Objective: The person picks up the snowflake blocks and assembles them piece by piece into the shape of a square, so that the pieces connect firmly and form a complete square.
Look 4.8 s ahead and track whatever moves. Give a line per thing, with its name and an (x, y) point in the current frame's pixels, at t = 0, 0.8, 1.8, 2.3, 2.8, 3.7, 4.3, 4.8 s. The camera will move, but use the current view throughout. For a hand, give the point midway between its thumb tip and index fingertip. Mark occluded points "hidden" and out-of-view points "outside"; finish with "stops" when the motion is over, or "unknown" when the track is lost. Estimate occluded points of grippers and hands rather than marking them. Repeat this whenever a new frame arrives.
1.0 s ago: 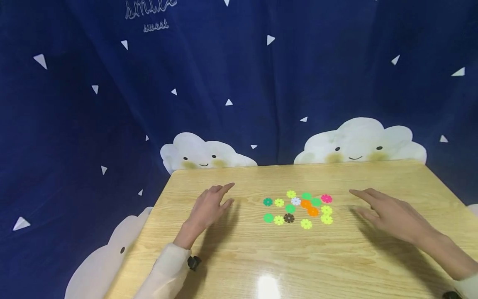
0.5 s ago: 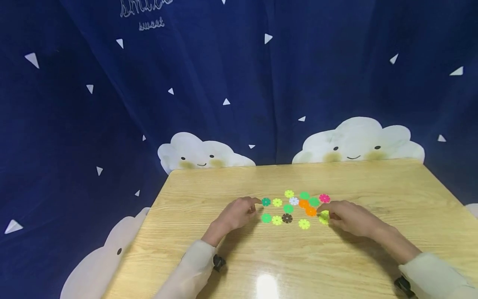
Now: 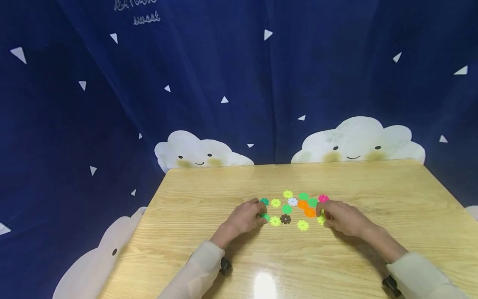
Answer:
light green snowflake block: (266, 218) (264, 223) (286, 220) (290, 223) (290, 225) (293, 229) (293, 228) (287, 222)
yellow snowflake block: (321, 220) (322, 226) (302, 213) (301, 215) (298, 216) (301, 222) (301, 220) (297, 217)
left hand: (269, 219) (268, 224) (288, 220) (292, 222) (291, 224) (295, 230) (295, 228) (298, 221)
right hand: (322, 222) (323, 225) (305, 211) (305, 212) (302, 214) (305, 219) (304, 218) (299, 216)

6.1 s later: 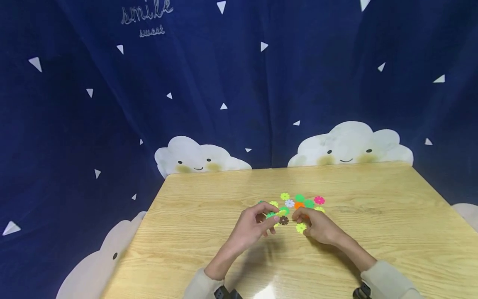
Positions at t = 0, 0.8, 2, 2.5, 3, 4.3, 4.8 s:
light green snowflake block: (270, 216) (271, 217) hidden hidden hidden hidden (260, 235)
yellow snowflake block: (280, 213) (283, 215) (289, 218) (291, 219) (292, 220) (280, 221) (263, 222)
yellow snowflake block: (301, 228) (306, 227) (298, 212) (297, 215) (297, 217) (290, 216) (272, 215)
left hand: (282, 215) (285, 216) (291, 220) (292, 219) (294, 219) (295, 216) (277, 214)
right hand: (301, 226) (306, 227) (300, 210) (299, 213) (300, 214) (303, 204) (316, 198)

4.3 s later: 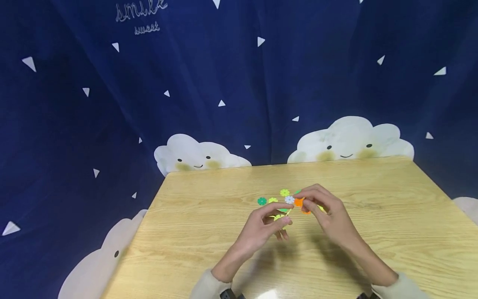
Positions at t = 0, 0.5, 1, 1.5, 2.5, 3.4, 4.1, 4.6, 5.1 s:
yellow snowflake block: (279, 218) (262, 219) (261, 217) (266, 220) (273, 222) (276, 223) (278, 224) (276, 222) (275, 220)
yellow snowflake block: (288, 213) (271, 212) (269, 211) (276, 214) (282, 218) (287, 221) (288, 221) (285, 220) (282, 218)
yellow snowflake block: (321, 208) (321, 208) (319, 206) (314, 217) (313, 222) (300, 209) (295, 213) (291, 212) (288, 212)
left hand: (293, 213) (276, 211) (273, 211) (280, 216) (287, 219) (292, 221) (294, 222) (291, 220) (288, 217)
right hand: (301, 200) (315, 195) (319, 207) (322, 212) (313, 222) (302, 204) (299, 210) (294, 211) (291, 210)

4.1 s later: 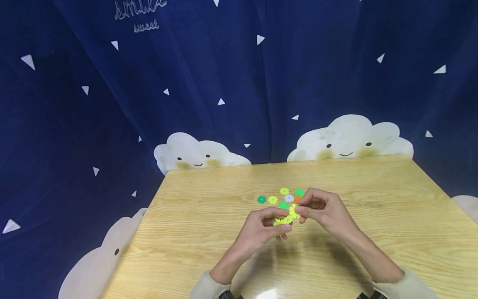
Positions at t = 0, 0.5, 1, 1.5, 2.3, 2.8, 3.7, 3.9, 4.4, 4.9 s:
yellow snowflake block: (278, 223) (276, 221) (274, 218) (282, 229) (284, 232) (285, 236) (279, 233) stops
yellow snowflake block: (288, 219) (284, 218) (282, 217) (284, 219) (285, 220) (287, 221) (278, 219) (277, 219) stops
yellow snowflake block: (294, 211) (291, 211) (287, 210) (288, 209) (289, 210) (288, 211) (278, 208) (277, 209) (274, 209) (273, 208)
left hand: (293, 221) (291, 219) (288, 216) (291, 211) (294, 211) (293, 214) (284, 210) (285, 211) (282, 211) (281, 211)
right hand: (299, 208) (294, 209) (290, 208) (290, 203) (291, 205) (291, 206) (312, 198) (313, 199) (312, 203) (305, 208)

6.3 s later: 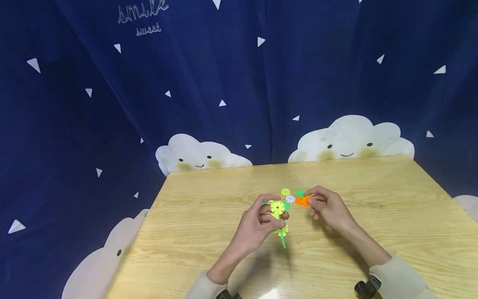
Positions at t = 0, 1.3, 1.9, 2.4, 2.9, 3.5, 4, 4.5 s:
light green snowflake block: (283, 241) (289, 242) (291, 241) (296, 243) (302, 244) (297, 250) (293, 251) (290, 249)
yellow snowflake block: (282, 231) (286, 231) (288, 230) (293, 231) (300, 232) (294, 237) (289, 237) (286, 236)
yellow snowflake block: (279, 218) (284, 218) (285, 217) (289, 218) (294, 219) (289, 227) (286, 227) (282, 226)
yellow snowflake block: (277, 208) (282, 208) (282, 208) (288, 209) (292, 210) (286, 213) (281, 213) (277, 212)
orange snowflake block: (306, 201) (295, 204) (294, 205) (298, 207) (301, 206) (297, 211) (295, 211) (292, 213)
left hand: (285, 211) (289, 210) (290, 210) (294, 210) (298, 211) (298, 209) (297, 209) (290, 209)
right hand: (307, 200) (298, 203) (299, 207) (305, 208) (308, 208) (300, 213) (297, 215) (305, 196)

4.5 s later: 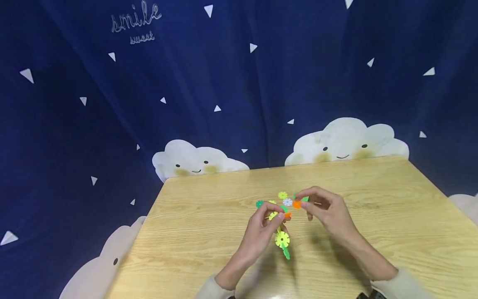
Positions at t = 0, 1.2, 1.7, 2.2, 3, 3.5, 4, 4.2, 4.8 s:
light green snowflake block: (286, 252) (283, 256) (284, 253) (283, 249) (287, 248) (290, 247) (295, 244) (294, 244) (291, 243)
yellow snowflake block: (282, 239) (281, 242) (281, 239) (279, 236) (284, 235) (286, 235) (289, 232) stops
pink snowflake block: hidden (317, 201) (324, 204) (322, 211) (304, 210) (305, 205) (305, 203) (305, 202) (300, 203)
left hand: (286, 213) (287, 215) (286, 212) (285, 208) (288, 208) (290, 207) stops
right hand: (300, 199) (319, 203) (323, 206) (321, 209) (303, 207) (305, 202) (305, 199) (305, 197) (302, 199)

